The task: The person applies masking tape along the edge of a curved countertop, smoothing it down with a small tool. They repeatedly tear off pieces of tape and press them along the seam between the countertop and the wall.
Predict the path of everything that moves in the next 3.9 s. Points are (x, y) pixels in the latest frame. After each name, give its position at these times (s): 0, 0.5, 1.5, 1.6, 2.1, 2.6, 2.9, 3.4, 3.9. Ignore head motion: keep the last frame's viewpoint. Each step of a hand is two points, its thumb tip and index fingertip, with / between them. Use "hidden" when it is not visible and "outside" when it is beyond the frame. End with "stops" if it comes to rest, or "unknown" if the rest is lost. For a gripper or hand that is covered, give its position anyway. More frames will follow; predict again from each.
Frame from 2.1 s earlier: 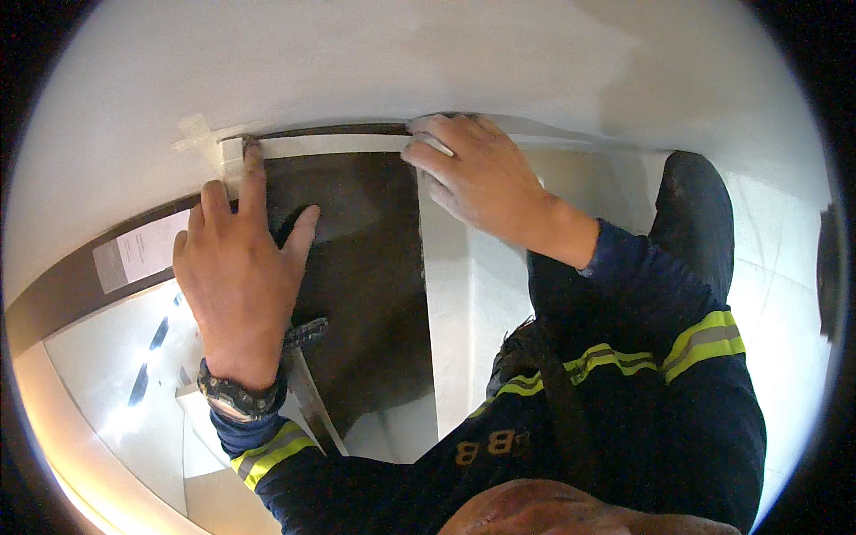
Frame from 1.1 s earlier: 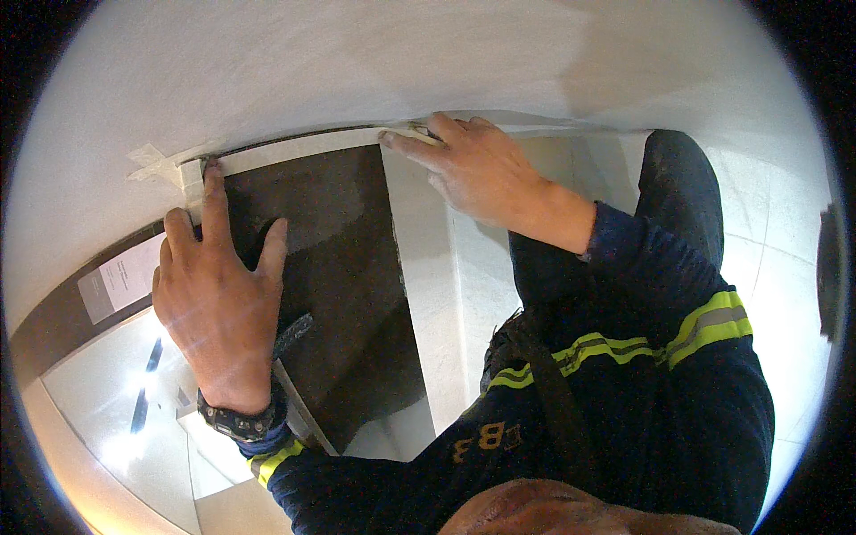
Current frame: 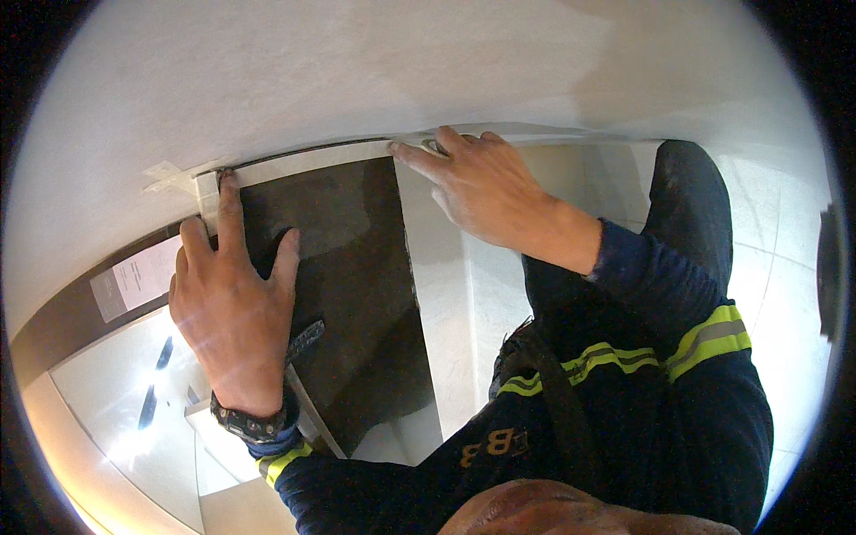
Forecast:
roll of masking tape: (433, 146) hidden hidden hidden (422, 146) (436, 186) (443, 183) (456, 178) (427, 245)
left hand: (278, 237)/(225, 176) (272, 249)/(225, 181) (328, 245)/(266, 174) (314, 244)/(255, 174) (381, 228)/(378, 158) (405, 213)/(413, 166) (409, 212)/(415, 167) (375, 188)/(369, 141) (398, 274)/(387, 259)
right hand: (439, 185)/(402, 144) (434, 177)/(389, 144) (432, 164)/(387, 138) (431, 166)/(387, 138) (418, 158)/(403, 134) (411, 140)/(401, 150) (413, 148)/(408, 151) (454, 194)/(447, 182) (418, 287)/(373, 168)

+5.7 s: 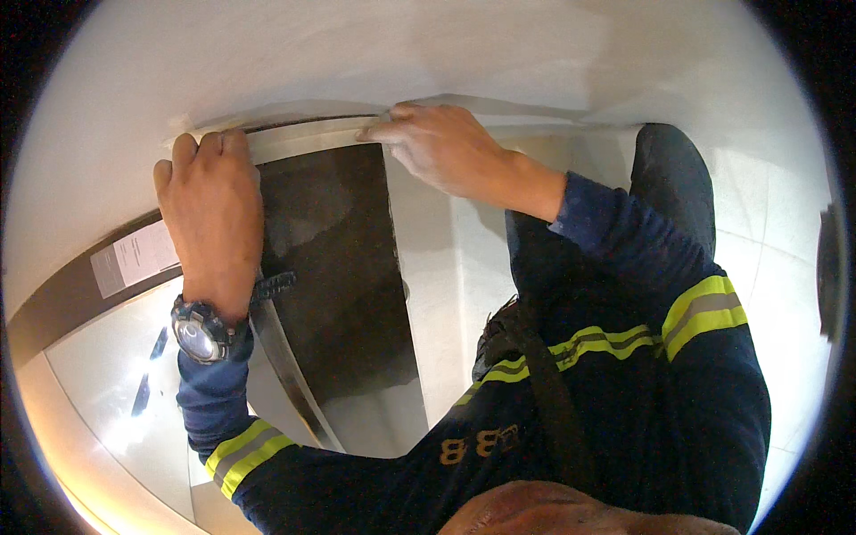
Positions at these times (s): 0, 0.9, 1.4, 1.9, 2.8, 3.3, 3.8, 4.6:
left hand: (237, 161)/(229, 148) (231, 157)/(229, 140) (241, 162)/(229, 137) (366, 253)/(367, 209) (386, 199)/(394, 168) (372, 186)/(378, 167) (340, 202)/(334, 161) (329, 191)/(304, 140)
right hand: (392, 148)/(374, 137) (385, 143)/(369, 133) (389, 139)/(368, 132) (394, 137)/(369, 129) (404, 144)/(382, 129) (412, 143)/(383, 132) (403, 139)/(374, 132) (407, 137)/(377, 130)

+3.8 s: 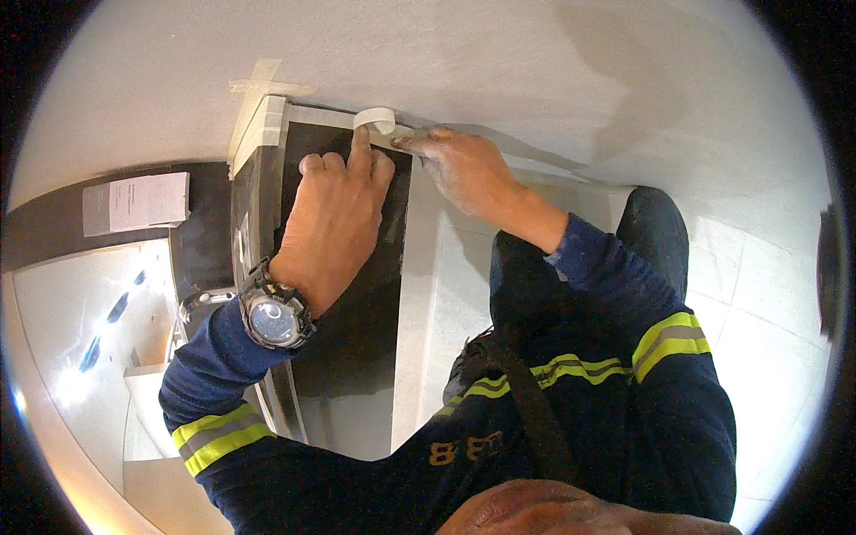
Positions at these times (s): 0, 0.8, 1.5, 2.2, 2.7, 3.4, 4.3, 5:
roll of masking tape: hidden hidden hidden hidden (436, 172) (428, 180) (487, 186) (405, 311)
left hand: (360, 198)/(365, 159) (354, 185)/(344, 130) (372, 213)/(366, 132) (359, 203)/(350, 127) (397, 218)/(410, 166) (394, 212)/(406, 162) (352, 182)/(338, 109) (375, 297)/(373, 274)
right hand: (428, 157)/(403, 144) (433, 156)/(407, 143) (427, 156)/(404, 138) (427, 145)/(426, 139) (420, 150)/(412, 150) (413, 146)/(403, 149) (462, 150)/(466, 161) (445, 169)/(422, 158)

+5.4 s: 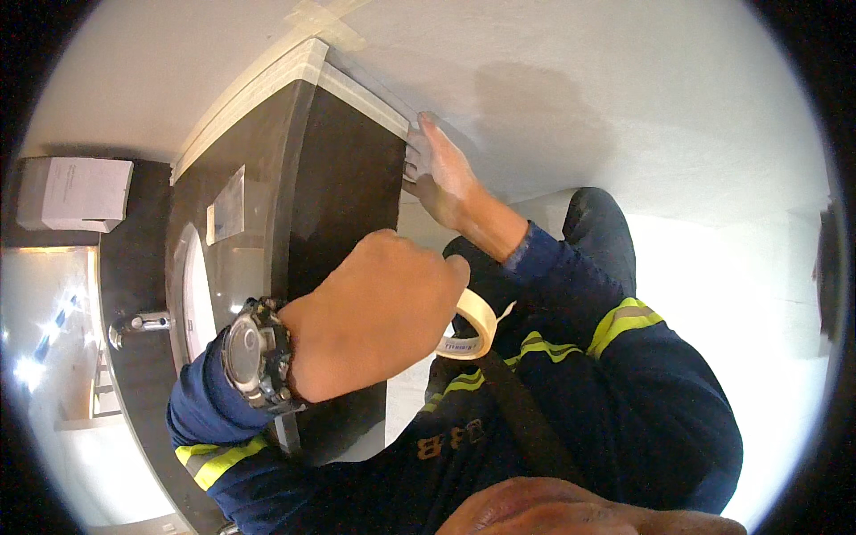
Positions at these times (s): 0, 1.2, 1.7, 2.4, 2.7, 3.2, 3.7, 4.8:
roll of masking tape: (464, 325) (488, 127) (487, 142) hidden hidden hidden (432, 130) hidden
left hand: (435, 302)/(433, 286) (454, 108)/(420, 85) (359, 77)/(344, 65) (339, 80)/(336, 73) (328, 87)/(323, 84) (320, 92)/(314, 85) (320, 91)/(316, 83) (318, 171)/(302, 96)
right hand: (422, 112)/(394, 133) (499, 98)/(476, 86) (473, 132)/(460, 103) (417, 142)/(406, 120) (409, 139)/(397, 130) (405, 144)/(385, 127) (411, 154)/(381, 128) (400, 152)/(377, 129)

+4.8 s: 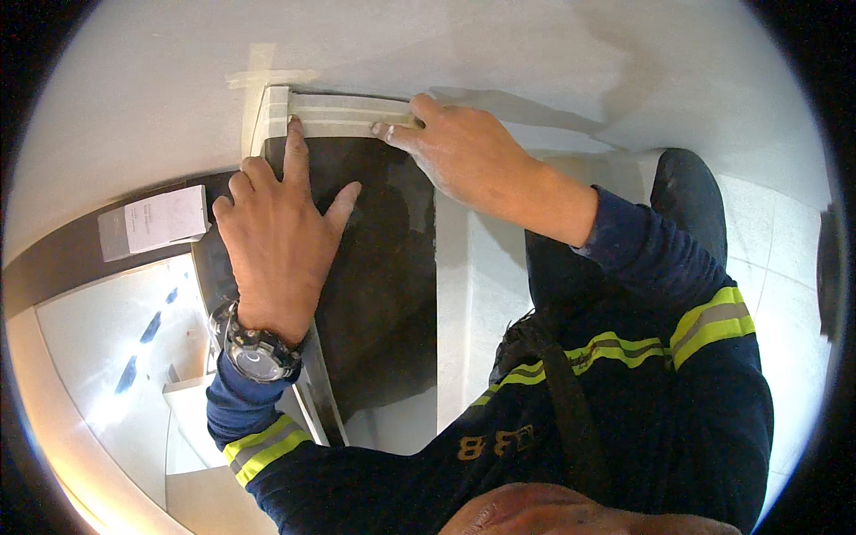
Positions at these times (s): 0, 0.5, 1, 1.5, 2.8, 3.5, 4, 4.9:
roll of masking tape: hidden (437, 114) (469, 121) (471, 150) (448, 171) (394, 136) (334, 153) (281, 173)
flat metal scraper: hidden hidden hidden hidden hidden (272, 240) (242, 269) (495, 256)
left hand: (331, 191)/(291, 129) (340, 203)/(303, 125) (389, 204)/(349, 123) (383, 202)/(358, 118) (416, 196)/(423, 138) (207, 253)/(193, 227) (244, 295)/(236, 259) (294, 283)/(281, 254)
right hand: (416, 147)/(387, 128) (410, 151)/(391, 132) (478, 146)/(459, 131) (461, 131)/(447, 143) (434, 135)/(420, 134) (289, 231)/(261, 167) (181, 250)/(168, 223) (513, 277)/(503, 246)

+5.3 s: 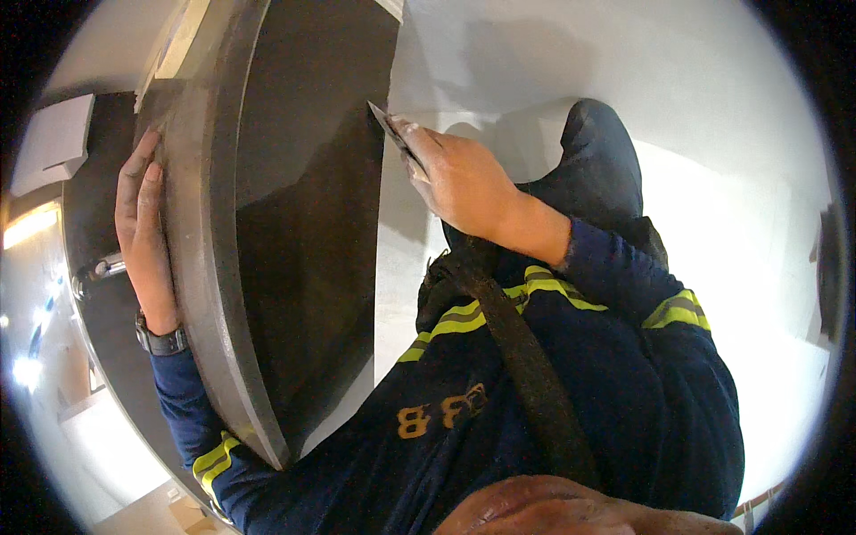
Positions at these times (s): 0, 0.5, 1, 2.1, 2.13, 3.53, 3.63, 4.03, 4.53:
flat metal scraper: (396, 136) (405, 90) (397, 58) (428, 38) (428, 31) (426, 25) (451, 32) (426, 26) (437, 62)
left hand: (149, 167)/(155, 132) (143, 166)/(152, 135) (142, 170)/(150, 139) (146, 175)/(153, 143) (146, 173)/(154, 141) (142, 183)/(133, 149) (151, 180)/(138, 146) (152, 177)/(138, 142) (148, 178)/(139, 139)
right hand: (409, 172)/(397, 125) (408, 132)/(403, 108) (399, 116)/(398, 97) (429, 56)/(423, 36) (429, 50)/(423, 30) (453, 23)/(416, 6) (465, 37)/(441, 18) (430, 38)/(425, 20) (452, 56)/(437, 60)

